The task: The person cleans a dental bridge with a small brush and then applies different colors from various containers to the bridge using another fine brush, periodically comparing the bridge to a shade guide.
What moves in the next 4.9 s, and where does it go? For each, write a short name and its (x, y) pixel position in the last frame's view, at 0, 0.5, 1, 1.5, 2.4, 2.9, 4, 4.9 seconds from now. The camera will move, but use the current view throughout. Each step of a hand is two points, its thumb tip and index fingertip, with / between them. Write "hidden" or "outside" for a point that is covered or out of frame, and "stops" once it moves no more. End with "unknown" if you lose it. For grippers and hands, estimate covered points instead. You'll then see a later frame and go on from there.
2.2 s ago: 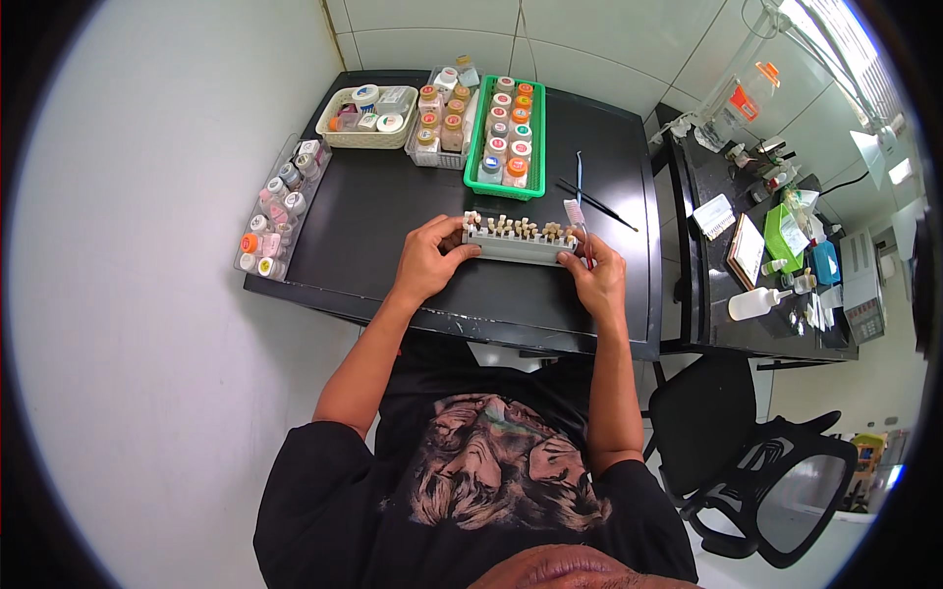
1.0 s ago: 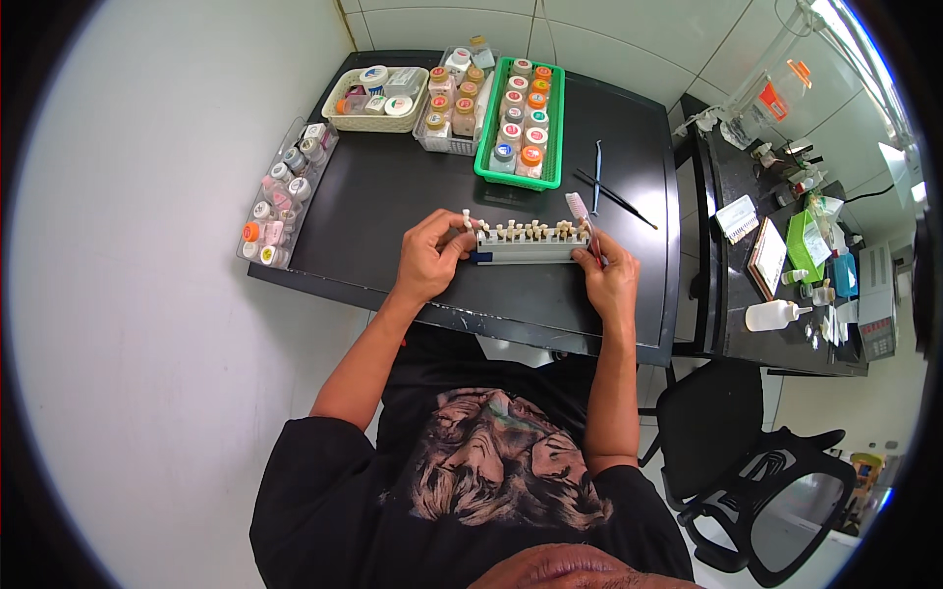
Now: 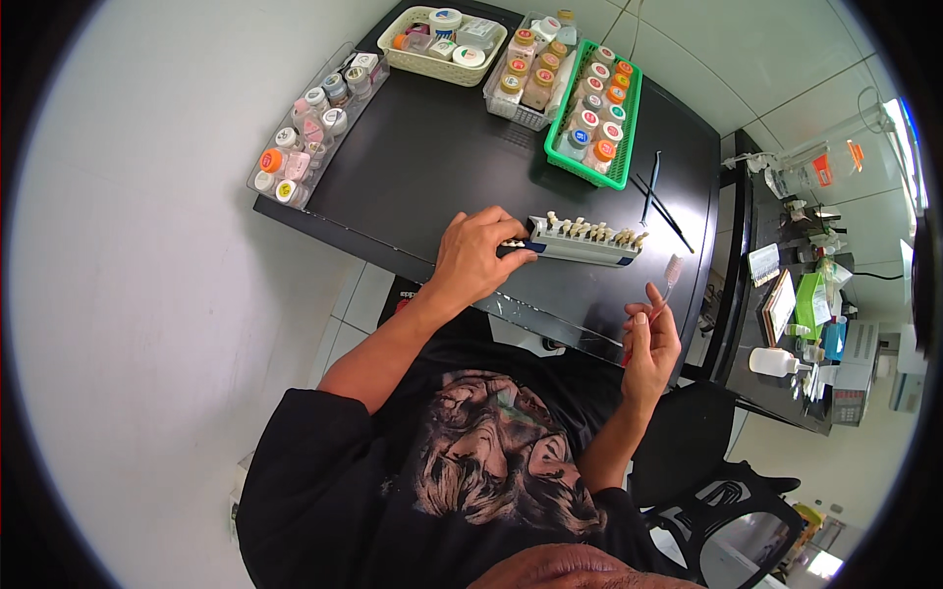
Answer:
fan of tooth shade tabs: (514, 244) (505, 285) (499, 292) (500, 292) (506, 242) (502, 223) (595, 124) (602, 139)
red-handled toothbrush: (656, 308) (596, 337) (565, 312) (572, 319) (670, 314) (675, 298) (699, 207) (713, 197)
left hand: (528, 256)/(520, 233) (519, 270)/(519, 253) (515, 272)/(515, 263) (517, 271)/(516, 260) (525, 246)/(516, 230) (510, 228)/(502, 201) (574, 133)/(580, 122) (582, 143)/(577, 136)
right hand: (638, 310)/(648, 284) (603, 357)/(605, 330) (577, 346)/(568, 314) (576, 349)/(567, 323) (638, 310)/(648, 296) (644, 302)/(653, 289) (688, 210)/(686, 200) (701, 204)/(709, 204)

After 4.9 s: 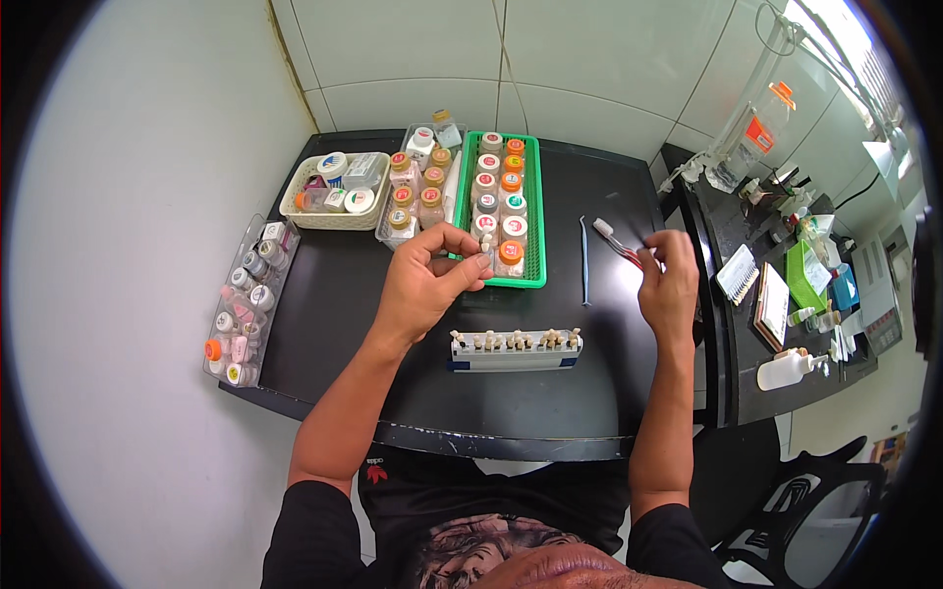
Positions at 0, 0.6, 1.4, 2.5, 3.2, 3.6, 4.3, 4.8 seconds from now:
fan of tooth shade tabs: (486, 250) (512, 273) (525, 286) (505, 267) (488, 266) (480, 259) (484, 265) (502, 255)
fine black-handled brush: (609, 307) (612, 331) (610, 330) (607, 322) (595, 319) (590, 320) stops
left hand: (482, 255)/(477, 248) (506, 286)/(502, 281) (513, 302)/(507, 294) (497, 275)/(499, 272) (475, 253)/(487, 256) (483, 258)/(476, 254) (483, 257)/(484, 255) (489, 266)/(480, 260)
right hand: (643, 251)/(652, 247) (562, 311)/(566, 299) (549, 302)/(559, 294) (573, 293)/(573, 267) (565, 290)/(563, 268) (559, 292)/(557, 269) stops

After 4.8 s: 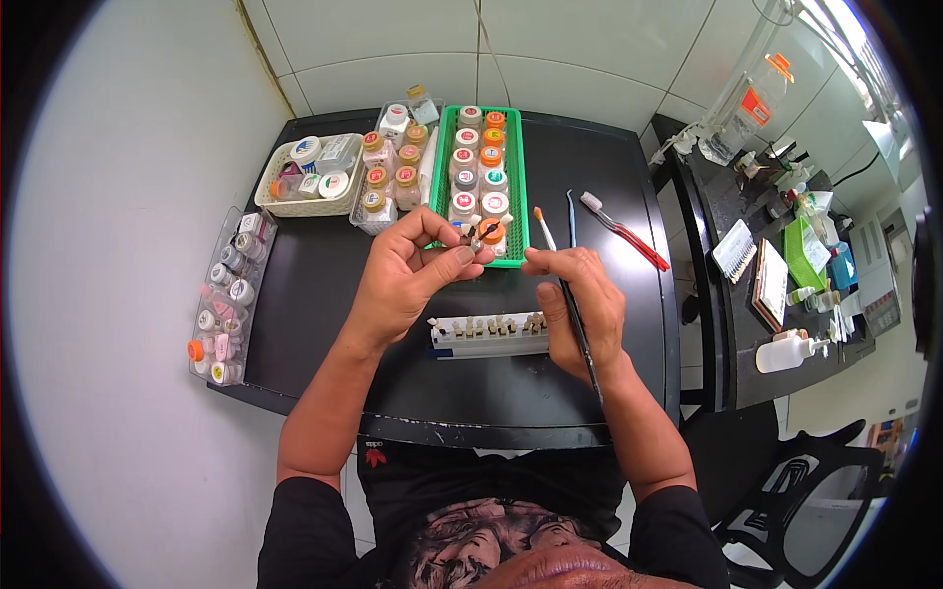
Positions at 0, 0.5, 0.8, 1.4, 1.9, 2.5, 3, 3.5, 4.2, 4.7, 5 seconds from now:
fan of tooth shade tabs: (480, 236) (511, 305) (519, 301) (522, 339) (518, 294) (503, 281) (507, 280) (509, 290) (509, 292) (497, 265) (500, 271)
fine black-handled brush: (572, 305) (565, 313) (573, 313) (570, 323) (584, 303) (600, 287) (616, 314) (643, 298) (632, 305) (594, 326) (613, 310)
left hand: (467, 248)/(457, 242) (493, 305)/(486, 296) (496, 312)/(493, 297) (493, 324)/(489, 303) (492, 297)/(509, 280) (481, 283)/(496, 267) (487, 297)/(507, 277) (486, 305)/(510, 285) (487, 303)/(509, 285) (485, 282)/(493, 266) (489, 289)/(496, 269)
right hand: (537, 277)/(533, 254) (506, 312)/(516, 285) (512, 309)/(517, 291) (517, 339)/(518, 326) (528, 298)/(535, 279) (550, 284)/(552, 259) (542, 298)/(547, 288) (565, 270)/(577, 270) (571, 266)/(578, 270) (541, 300)/(542, 294) (549, 287)/(557, 282)

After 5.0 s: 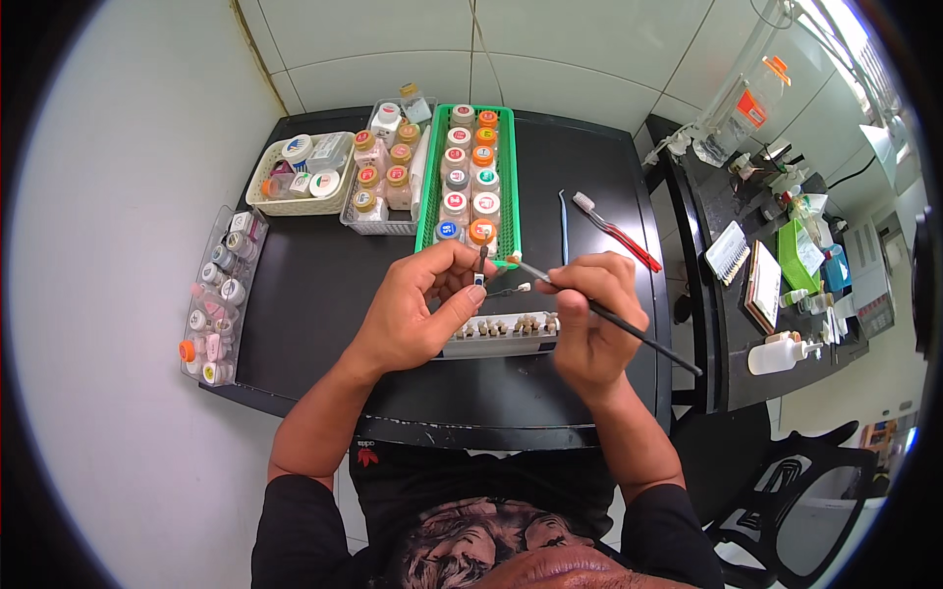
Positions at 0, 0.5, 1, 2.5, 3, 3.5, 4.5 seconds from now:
fine black-handled brush: (604, 314) (615, 302) (619, 300) (603, 324) (606, 311) (604, 310) (606, 303)
right hand: (540, 290)/(548, 284) (561, 275)/(561, 277) (568, 272)/(564, 276) (557, 280)/(558, 287) (566, 271)/(563, 281) stops

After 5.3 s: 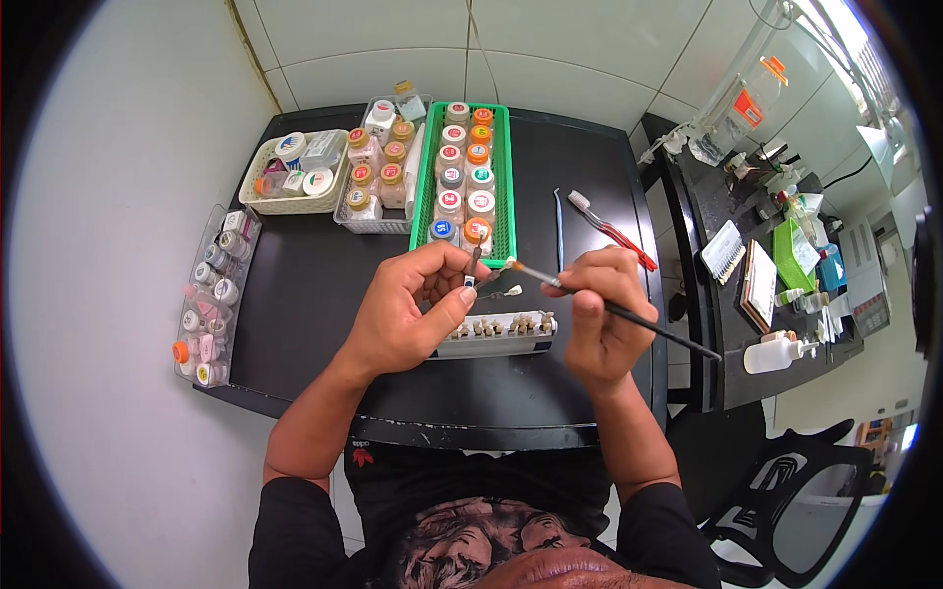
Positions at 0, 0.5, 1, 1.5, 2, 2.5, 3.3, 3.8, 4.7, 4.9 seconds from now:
fan of tooth shade tabs: (483, 272) (485, 274) (485, 288) (489, 293) (486, 282) (488, 283) (490, 285) (493, 293) (490, 285) (487, 286)
fine black-handled brush: (613, 309) (614, 309) (580, 316) (577, 327) (631, 291) (613, 295) (629, 299) (618, 296) (623, 290) (615, 299)
left hand: (469, 291)/(480, 274) (470, 295)/(483, 278) (473, 312)/(484, 298) (475, 319)/(486, 304) (469, 300)/(484, 282) (472, 302)/(487, 285) (473, 307)/(486, 292) (476, 314)/(489, 303) (474, 305)/(487, 291) (471, 306)/(484, 292)
right hand: (566, 276)/(565, 273) (566, 278)/(562, 277) (535, 289)/(531, 268) (510, 308)/(522, 284) (658, 288)/(612, 246) (572, 281)/(576, 276) (602, 288)/(590, 275) (575, 292)/(576, 274) (594, 268)/(584, 278) (586, 278)/(576, 285)

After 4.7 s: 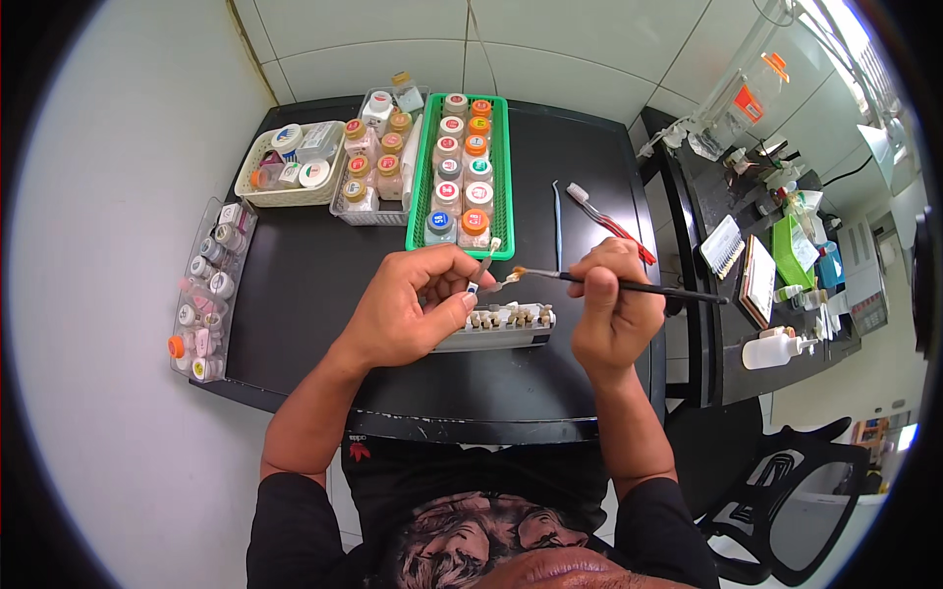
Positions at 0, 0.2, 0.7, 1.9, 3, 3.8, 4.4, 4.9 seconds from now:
fine black-handled brush: (620, 284) (613, 293) (621, 286) (603, 307) (611, 303) (601, 301) (607, 295) (621, 289)
left hand: (470, 299)/(483, 285) (467, 300)/(480, 286) (462, 295)/(478, 279) (460, 285)/(475, 270) (461, 290)/(477, 274) (469, 304)/(484, 292) (466, 306)/(483, 295) (463, 276)/(473, 248)
right hand: (592, 262)/(581, 272) (584, 272)/(573, 279) (588, 269)/(580, 277) (566, 279)/(566, 288) (573, 280)/(572, 275) (565, 290)/(563, 273) (567, 282)/(567, 270) (573, 260)/(574, 246)

